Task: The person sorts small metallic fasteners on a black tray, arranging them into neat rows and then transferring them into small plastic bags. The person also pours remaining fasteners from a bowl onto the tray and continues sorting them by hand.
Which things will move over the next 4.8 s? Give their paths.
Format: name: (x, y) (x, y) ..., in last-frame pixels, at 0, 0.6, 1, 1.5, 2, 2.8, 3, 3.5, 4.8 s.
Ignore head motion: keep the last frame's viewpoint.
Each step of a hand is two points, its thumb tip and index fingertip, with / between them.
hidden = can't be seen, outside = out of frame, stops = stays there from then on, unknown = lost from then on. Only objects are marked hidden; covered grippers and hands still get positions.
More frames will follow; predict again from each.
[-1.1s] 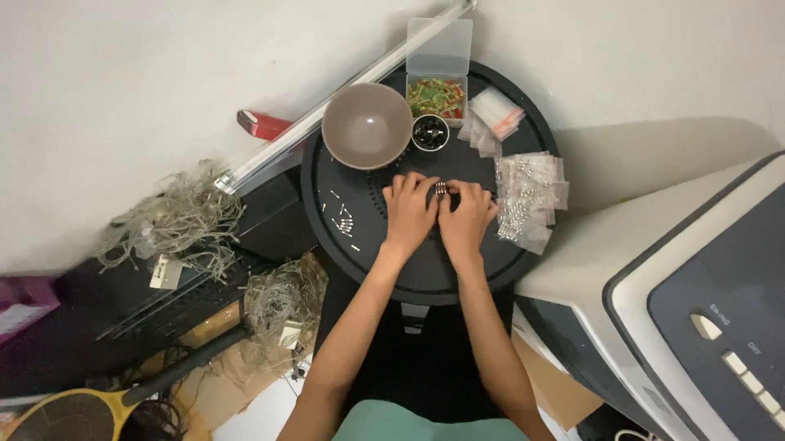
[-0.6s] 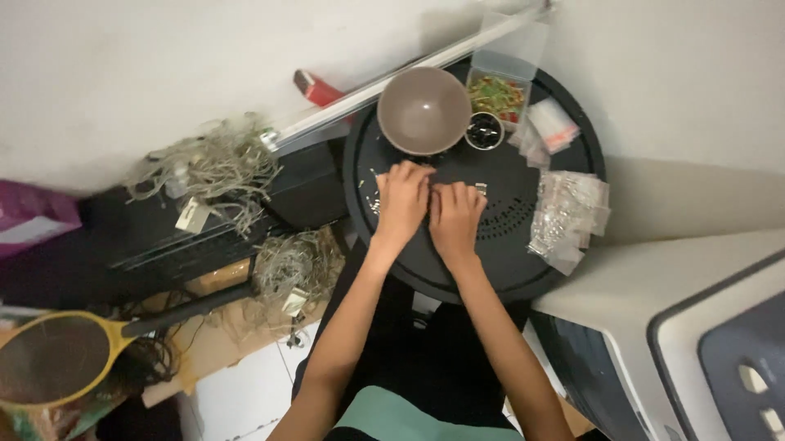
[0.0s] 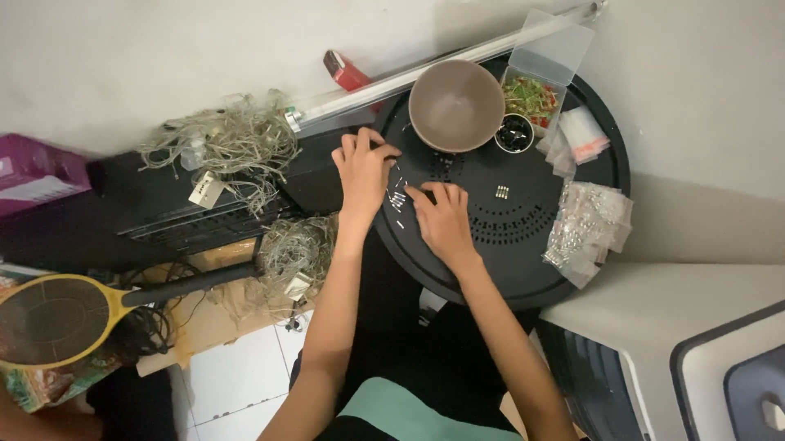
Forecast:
small silver metal fastener: (394, 159) (411, 168) (418, 169) (472, 176) (493, 193) stops
small silver metal fastener: (406, 185) (417, 185) (445, 190) (483, 195) (518, 201) (514, 195) stops
left hand: (391, 161)/(396, 161) (406, 165)/(409, 163) (412, 169)/(413, 170) (471, 182)/(470, 180) (490, 199)/(497, 188) (493, 199)/(499, 191) (493, 200)/(498, 190) (492, 201)/(498, 186) (493, 197)/(500, 182)
right hand: (416, 202)/(407, 193) (430, 200)/(413, 192) (434, 194)/(431, 193) (515, 196)/(517, 195) (522, 204)/(521, 196) (515, 204)/(517, 194) (513, 205)/(515, 195) stops

